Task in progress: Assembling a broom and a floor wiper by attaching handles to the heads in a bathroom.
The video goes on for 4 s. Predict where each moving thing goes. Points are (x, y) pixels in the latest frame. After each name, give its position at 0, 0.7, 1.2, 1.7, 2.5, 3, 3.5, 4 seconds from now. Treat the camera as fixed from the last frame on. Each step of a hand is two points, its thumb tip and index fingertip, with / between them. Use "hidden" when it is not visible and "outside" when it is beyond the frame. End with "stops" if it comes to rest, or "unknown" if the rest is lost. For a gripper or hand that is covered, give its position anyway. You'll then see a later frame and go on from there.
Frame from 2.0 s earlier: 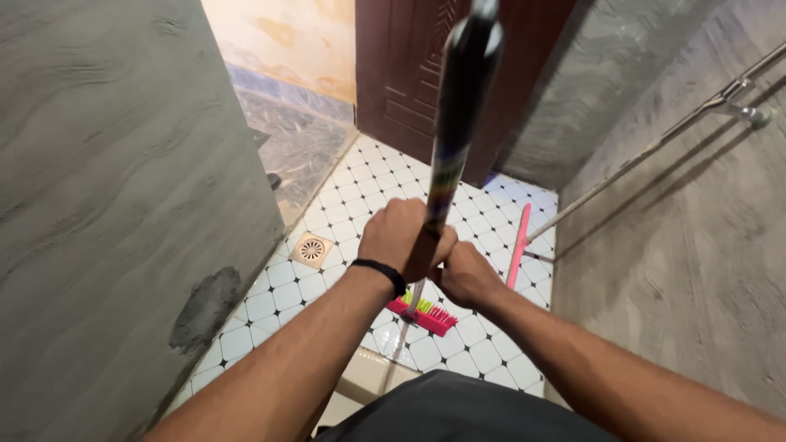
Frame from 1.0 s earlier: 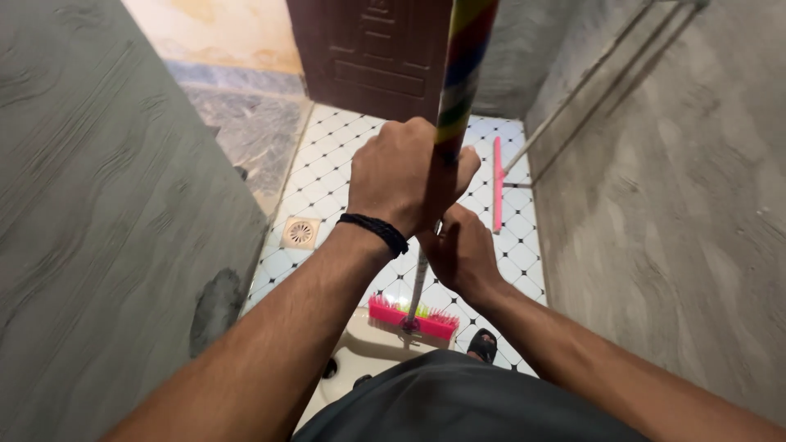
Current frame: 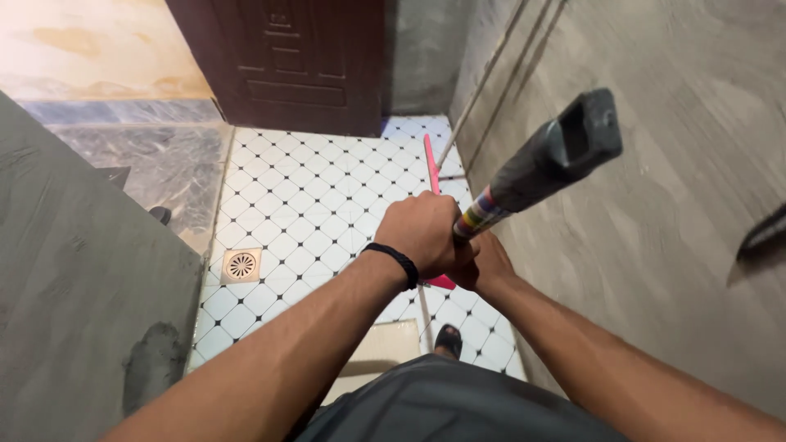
pink broom with multicolored striped handle: (470, 223) (467, 192) (509, 198) (519, 229) (497, 226) (512, 209) (593, 172) (658, 229)
left hand: (471, 250)/(441, 240) (488, 222)/(445, 213) (523, 230)/(484, 215) (520, 263)/(498, 240) (504, 270)/(495, 238) (530, 244)/(507, 238) (622, 191)/(589, 189) (668, 226)/(632, 207)
right hand: (438, 254)/(447, 242) (434, 233)/(447, 235) (469, 227)/(479, 229) (472, 257)/(481, 241) (462, 259)/(460, 258) (482, 253)/(474, 237) (529, 214)/(546, 209) (583, 253)/(596, 245)

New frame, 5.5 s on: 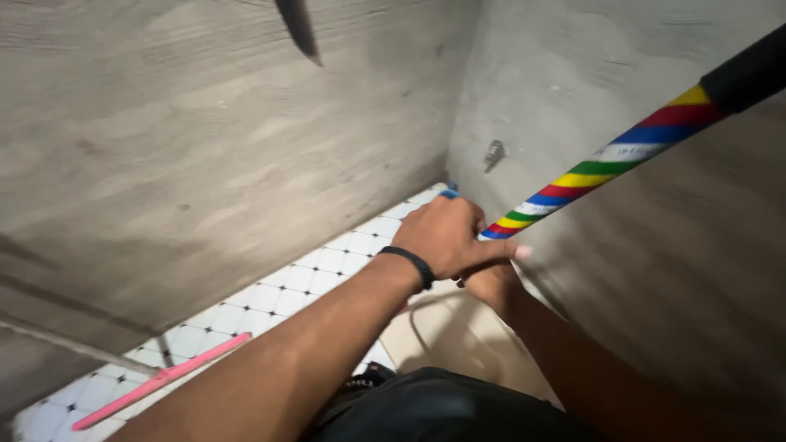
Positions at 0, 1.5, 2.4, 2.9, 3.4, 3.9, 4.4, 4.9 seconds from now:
pink broom with multicolored striped handle: (497, 231) (548, 318) (588, 328) (574, 273) (594, 266) (625, 254) (581, 259) (622, 258)
left hand: (523, 254)/(467, 250) (473, 317)/(473, 302) (511, 311)/(523, 277) (500, 276)/(514, 225) (541, 227)/(565, 179) (538, 240)/(570, 205) (549, 278)/(551, 260) (559, 264)/(557, 257)
right hand: (451, 247)/(452, 242) (513, 288)/(506, 302) (555, 300)/(545, 307) (543, 254)/(566, 257) (560, 242)/(589, 249) (594, 226)/(596, 248) (600, 231)/(595, 248) (598, 221)/(597, 238)

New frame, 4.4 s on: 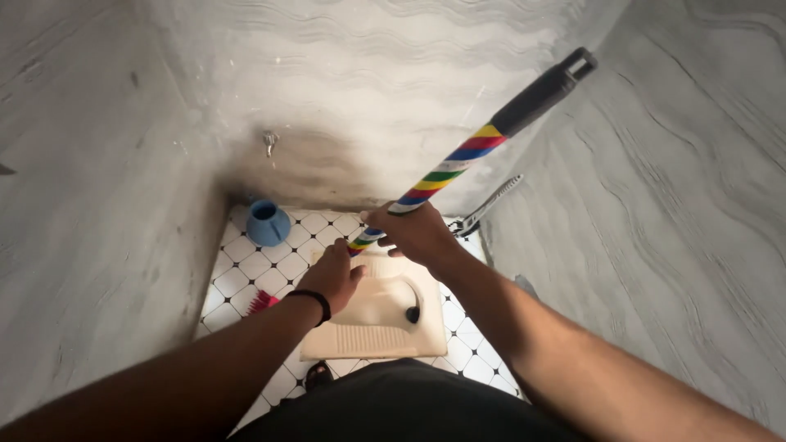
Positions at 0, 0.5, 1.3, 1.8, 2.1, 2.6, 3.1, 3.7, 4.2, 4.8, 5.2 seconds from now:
pink broom with multicolored striped handle: (368, 237) (387, 207) (380, 212) (372, 233) (373, 230) (381, 223) (375, 209) (387, 221) (378, 220) (382, 232) (387, 229)
left hand: (364, 268)/(345, 254) (355, 252)/(345, 247) (348, 253)/(335, 251) (364, 255)/(354, 249) (360, 252)/(350, 244) (369, 247)/(359, 235) (354, 231)/(353, 219) (376, 249)/(370, 241) (365, 254)/(356, 238) (368, 266)/(362, 253) (373, 259)/(368, 246)
right hand: (364, 216)/(371, 225) (357, 213)/(367, 221) (359, 221)/(360, 218) (380, 213)/(381, 211) (375, 206)/(380, 212) (379, 198)/(382, 210) (391, 174)/(384, 194) (391, 192)/(390, 201) (388, 190)/(384, 198) (387, 213)/(388, 217) (395, 203)/(397, 211)

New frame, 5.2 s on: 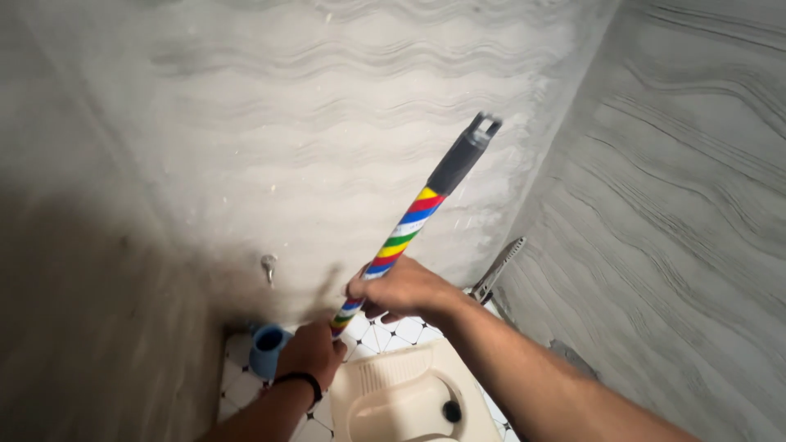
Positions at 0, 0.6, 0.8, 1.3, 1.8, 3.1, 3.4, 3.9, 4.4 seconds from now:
pink broom with multicolored striped handle: (349, 309) (344, 304) (347, 294) (353, 276) (359, 293) (429, 322) (458, 331) (440, 345) (454, 347)
left hand: (341, 341)/(334, 328) (335, 334)/(325, 321) (341, 323)/(332, 312) (344, 308)/(332, 293) (353, 322)/(341, 313) (390, 337)/(389, 334) (409, 347)/(409, 343) (430, 369)/(421, 356) (439, 365)/(435, 356)
right hand: (348, 287)/(353, 293) (348, 281)/(350, 285) (347, 265)/(352, 278) (358, 241)/(358, 252) (362, 265)/(364, 274) (397, 310)/(406, 318) (417, 323)/(425, 325) (447, 323)/(448, 327) (469, 320)/(467, 334)

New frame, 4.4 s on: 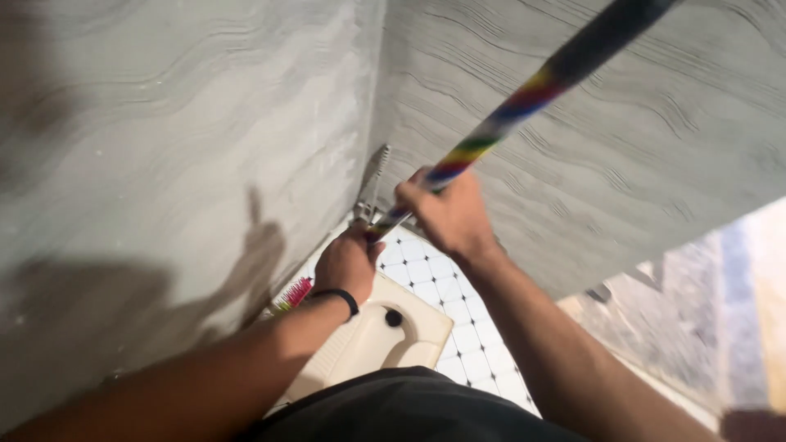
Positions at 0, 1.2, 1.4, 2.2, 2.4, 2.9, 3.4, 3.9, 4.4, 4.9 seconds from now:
pink broom with multicolored striped handle: (391, 220) (389, 217) (382, 239) (414, 209) (402, 220) (415, 216) (402, 185) (398, 181) (402, 199) (419, 199)
left hand: (380, 242)/(369, 238) (375, 240)/(362, 236) (369, 260)/(358, 254) (397, 238)/(390, 225) (384, 244)/(373, 235) (394, 252)/(388, 245) (380, 215)/(376, 207) (366, 210)/(364, 203) (384, 227)/(368, 220) (405, 232)/(389, 221)
right hand: (403, 190)/(407, 203) (404, 186)/(401, 197) (390, 220)/(387, 222) (432, 167)/(431, 184) (416, 186)/(417, 193) (431, 175)/(431, 186) (423, 127)/(423, 149) (423, 145)/(416, 155) (426, 167)/(422, 179) (446, 161)/(443, 176)

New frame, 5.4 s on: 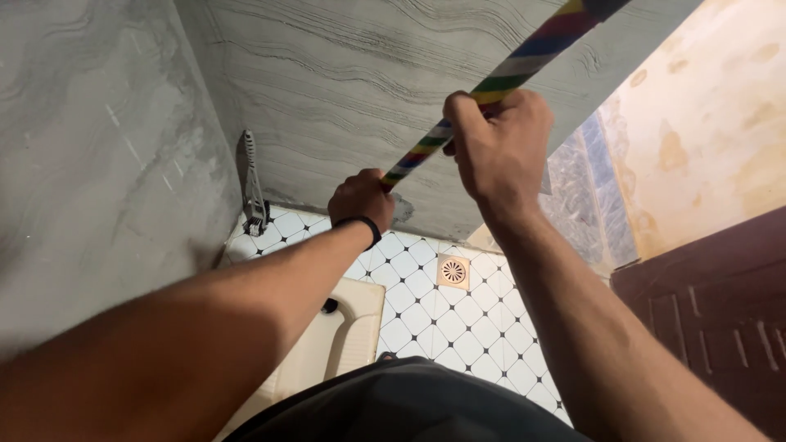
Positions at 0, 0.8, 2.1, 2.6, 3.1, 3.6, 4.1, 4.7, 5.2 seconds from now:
pink broom with multicolored striped handle: (415, 157) (388, 207) (480, 219) (488, 234) (462, 258) (498, 281) (651, 377) outside outside
left hand: (386, 193)/(380, 183) (379, 226)/(368, 226) (452, 223)/(453, 218) (462, 232)/(455, 237) (440, 261)/(431, 268) (446, 297)/(439, 301) (555, 383)/(577, 344) outside outside
right hand: (454, 102)/(445, 125) (399, 171)/(436, 179) (533, 211)/(553, 229) (544, 228)/(566, 246) (505, 248)/(532, 266) (573, 250)/(582, 280) outside unknown

